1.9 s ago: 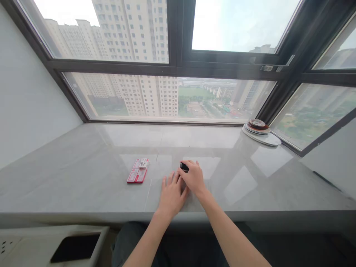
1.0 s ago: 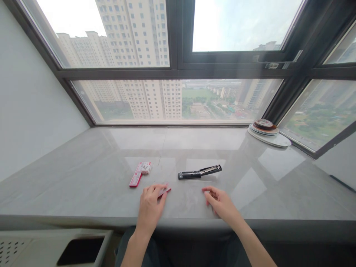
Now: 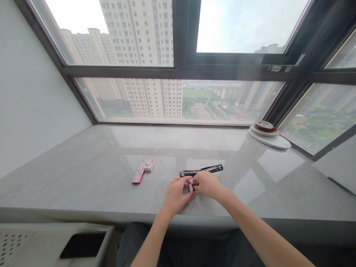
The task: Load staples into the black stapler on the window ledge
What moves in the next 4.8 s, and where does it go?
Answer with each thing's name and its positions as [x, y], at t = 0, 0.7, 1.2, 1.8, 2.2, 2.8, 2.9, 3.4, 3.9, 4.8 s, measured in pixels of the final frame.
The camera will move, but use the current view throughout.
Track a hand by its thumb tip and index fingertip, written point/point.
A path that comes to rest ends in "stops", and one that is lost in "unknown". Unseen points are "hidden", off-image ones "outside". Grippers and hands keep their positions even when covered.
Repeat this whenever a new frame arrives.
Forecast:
black stapler: [200, 171] [200, 171] [201, 172] [203, 178] [203, 178] [195, 177] [194, 178] [205, 173] [201, 183] [199, 182]
pink staple box: [192, 186] [200, 189] [199, 189] [199, 190] [199, 190] [199, 190] [199, 190] [201, 191] [192, 187] [193, 193]
pink staple box: [138, 177] [138, 177] [138, 177] [138, 177] [138, 177] [138, 177] [138, 177] [138, 177] [138, 177] [158, 189]
silver staple strip: hidden [201, 187] [200, 188] [192, 180] [192, 180] hidden hidden hidden hidden hidden
left hand: [194, 193]/[194, 178] [191, 186]/[193, 182] [187, 178]/[185, 171] [190, 186]/[189, 180] [190, 186]/[189, 180] [190, 186]/[189, 179] [190, 186]/[189, 180] [190, 193]/[207, 186] [189, 196]/[193, 177] [162, 196]/[161, 181]
right hand: [197, 188]/[196, 189] [208, 193]/[206, 186] [197, 189]/[195, 189] [192, 182]/[191, 178] [202, 181]/[202, 185] [194, 178]/[200, 176] [192, 180]/[198, 178] [204, 171]/[207, 169] [203, 179]/[200, 175] [201, 178]/[200, 174]

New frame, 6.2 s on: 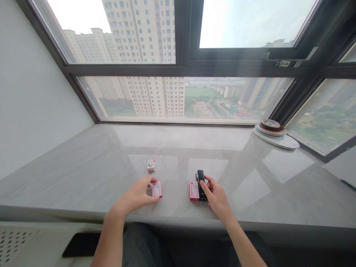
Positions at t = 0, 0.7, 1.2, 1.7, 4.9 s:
black stapler: [201, 185] [204, 185] [205, 184] [203, 184] [274, 179]
pink staple box: [157, 189] [195, 188] [264, 183] stops
small white box: [151, 165] [151, 165] [168, 166] [193, 174] [254, 171]
left hand: [158, 195]/[158, 183] [202, 202]/[199, 178] [170, 163]/[170, 163] [194, 175]/[194, 171] [183, 210]/[186, 195]
right hand: [204, 182]/[202, 178] [210, 181]/[207, 176] [200, 204]/[204, 182] [200, 202]/[197, 183] [202, 186]/[204, 172]

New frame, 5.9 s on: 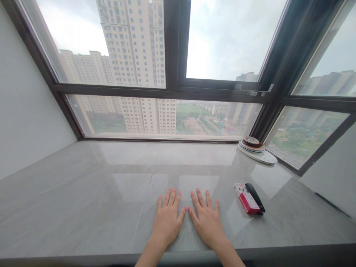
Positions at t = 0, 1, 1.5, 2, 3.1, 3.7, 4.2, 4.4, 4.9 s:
black stapler: [255, 198] [253, 197] [210, 200] [199, 199] [201, 205] [185, 207] [192, 205] stops
pink staple box: hidden hidden hidden hidden [170, 206] [183, 224] [183, 224] [183, 223] [186, 222]
pink staple box: [250, 202] [250, 202] [202, 203] [170, 202] [136, 194] stops
small white box: [240, 188] [240, 188] [199, 191] [172, 190] [172, 186] stops
left hand: [184, 208]/[183, 192] [183, 209]/[182, 193] [181, 205]/[181, 195] [173, 203]/[168, 192] [172, 206]/[171, 198] [183, 234]/[185, 212] [178, 232]/[181, 213] [177, 231]/[179, 219] [175, 231]/[177, 220]
right hand: [190, 208]/[192, 192] [255, 186]/[254, 182] [209, 196]/[206, 195] [200, 195]/[200, 192] [199, 206]/[204, 197] [189, 209]/[183, 199] [212, 191]/[204, 189] [220, 202]/[215, 207] [195, 215]/[198, 221]

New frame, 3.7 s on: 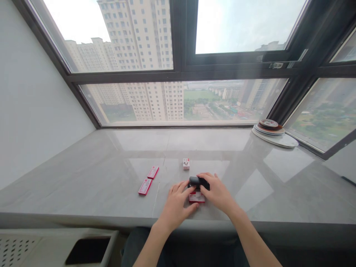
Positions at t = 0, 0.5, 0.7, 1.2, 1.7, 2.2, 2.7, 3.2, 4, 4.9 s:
black stapler: [199, 183] [205, 182] [207, 180] [207, 180] [207, 180] [207, 180] [207, 180] [206, 177] [199, 177] [206, 182]
pink staple box: [196, 198] [196, 198] [197, 196] [199, 196] [194, 197] [189, 197] [200, 196] [202, 196] [169, 191] [169, 179]
left hand: [197, 205]/[198, 188] [193, 204]/[194, 189] [192, 203]/[193, 193] [189, 203]/[191, 194] [189, 203]/[191, 192] [187, 202]/[190, 194] [191, 195]/[192, 201] [198, 191]/[197, 185] [172, 190]/[169, 190] [170, 177]/[166, 164]
right hand: [202, 186]/[196, 177] [225, 170]/[216, 169] [233, 180]/[227, 185] [207, 191]/[210, 196] [192, 182]/[192, 183] [193, 199]/[192, 201] [210, 193]/[212, 200] [214, 172]/[213, 170] [201, 178]/[203, 176] [204, 178]/[203, 176]

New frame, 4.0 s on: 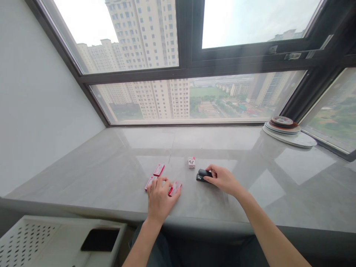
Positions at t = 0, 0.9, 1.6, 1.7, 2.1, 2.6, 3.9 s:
black stapler: [205, 176] [213, 182] [218, 180] [218, 179] [222, 180] [219, 183] [160, 173]
pink staple box: [175, 189] [174, 177] [184, 175] [186, 175] [192, 174] hidden hidden
left hand: [178, 188]/[174, 188] [175, 175]/[172, 162] [195, 173]/[196, 161] [203, 181]/[206, 170] [211, 198]/[216, 185] [199, 171]/[195, 158] [157, 168]/[160, 163]
right hand: [207, 177]/[209, 175] [210, 178]/[209, 175] [218, 180]/[216, 173] [219, 182]/[214, 175] [222, 176]/[222, 170] [224, 185]/[215, 174] [165, 170]/[164, 169]

